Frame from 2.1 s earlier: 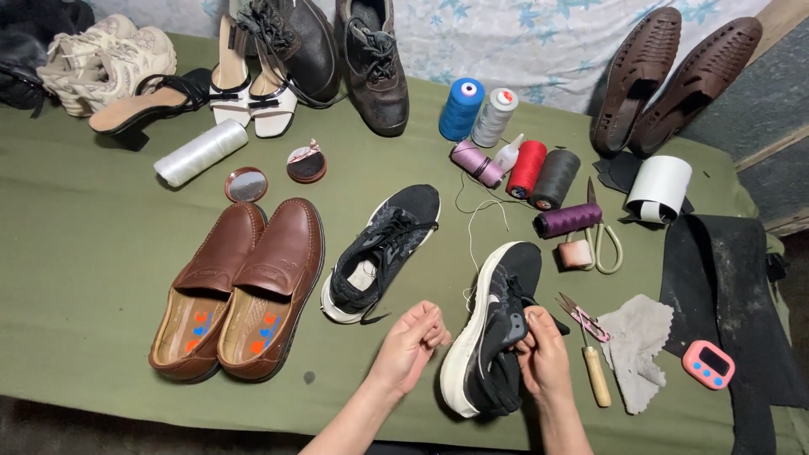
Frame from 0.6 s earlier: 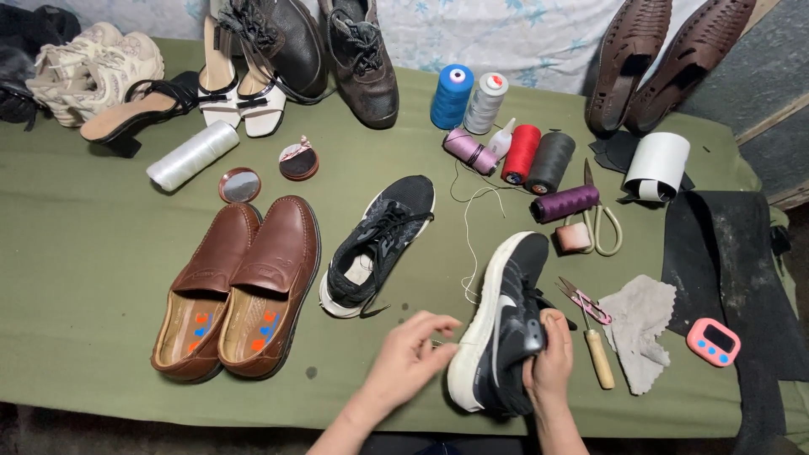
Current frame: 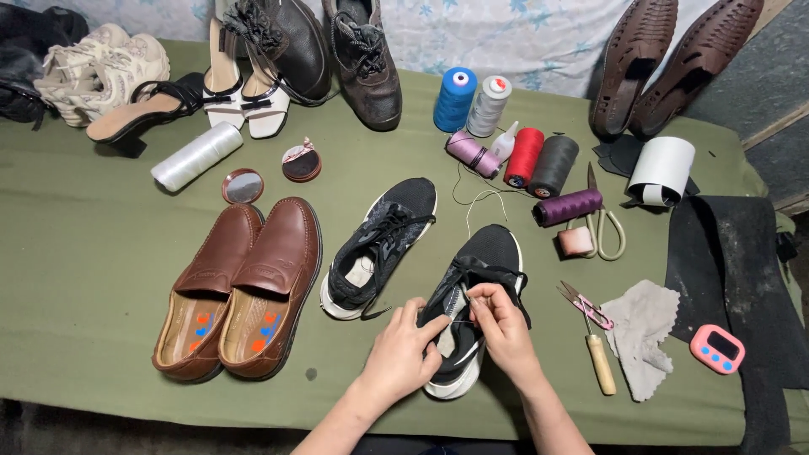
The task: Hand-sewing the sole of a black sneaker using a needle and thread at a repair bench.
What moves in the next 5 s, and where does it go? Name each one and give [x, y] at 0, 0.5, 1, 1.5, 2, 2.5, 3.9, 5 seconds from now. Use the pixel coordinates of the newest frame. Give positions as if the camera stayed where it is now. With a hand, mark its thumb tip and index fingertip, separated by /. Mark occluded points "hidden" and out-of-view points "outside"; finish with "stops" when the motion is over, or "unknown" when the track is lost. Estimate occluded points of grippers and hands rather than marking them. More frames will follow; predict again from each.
black sneaker with white sole: [470, 307] [473, 308] [475, 306] [471, 305] [474, 304] [473, 309] [471, 312] [485, 328]
wooden-handled sewing awl: [598, 358] [598, 358] [598, 358] [598, 358] [598, 358] [598, 358] [472, 328] [466, 345]
left hand: [429, 348]/[444, 321] [431, 335]/[420, 342] [420, 324]/[440, 310] [415, 307]/[427, 293] [433, 302]/[427, 289] [419, 313]/[425, 293] [421, 317]/[426, 299] [424, 341]/[431, 330]
right hand: [477, 302]/[470, 297] [475, 296]/[467, 289] [448, 324]/[451, 317] [444, 317]/[432, 312] [454, 325]/[439, 331] [453, 315]/[439, 313] [477, 329]/[478, 325] [471, 352]/[477, 344]

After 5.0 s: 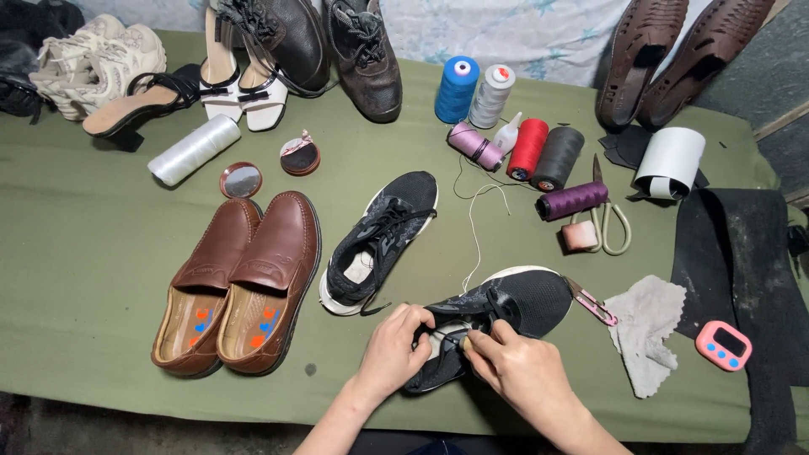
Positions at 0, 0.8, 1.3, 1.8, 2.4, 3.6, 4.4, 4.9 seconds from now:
black sneaker with white sole: [483, 324] [482, 345] [490, 361] [493, 359] [488, 352] [489, 349] [489, 346] [491, 341]
left hand: [421, 336]/[428, 325] [442, 397]/[431, 373] [440, 424]/[449, 401] [455, 452]/[458, 401] [450, 413]/[449, 391] [449, 406]/[448, 382] [449, 407]/[453, 380] [440, 400]/[445, 378]
right hand: [469, 348]/[475, 340] [495, 393]/[494, 374] [497, 411]/[493, 392] [480, 411]/[490, 387] [478, 404]/[481, 386] [477, 402]/[483, 379] [480, 394]/[483, 373] [476, 388]/[481, 369]

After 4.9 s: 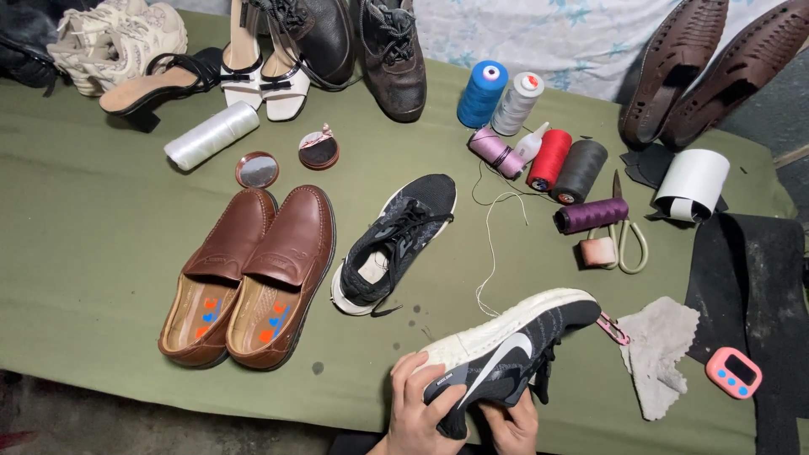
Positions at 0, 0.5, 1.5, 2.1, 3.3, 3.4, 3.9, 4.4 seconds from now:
black sneaker with white sole: [506, 354] [494, 332] [482, 318] [494, 348] [495, 347] [496, 349] [502, 351] [510, 359]
wooden-handled sewing awl: hidden [476, 380] [464, 360] hidden [485, 399] [487, 401] [485, 402] hidden
left hand: [454, 411]/[461, 389] [451, 397]/[455, 365] [450, 392]/[451, 354] [442, 337]/[471, 328] [438, 338]/[448, 333] [442, 339]/[444, 340] [436, 347]/[435, 348] [449, 350]/[445, 349]
right hand: [484, 400]/[490, 380] [473, 387]/[472, 370] [464, 365]/[466, 356] [485, 396]/[485, 384] [480, 403]/[486, 380] [481, 404]/[488, 380] [475, 403]/[487, 378] [476, 399]/[475, 383]

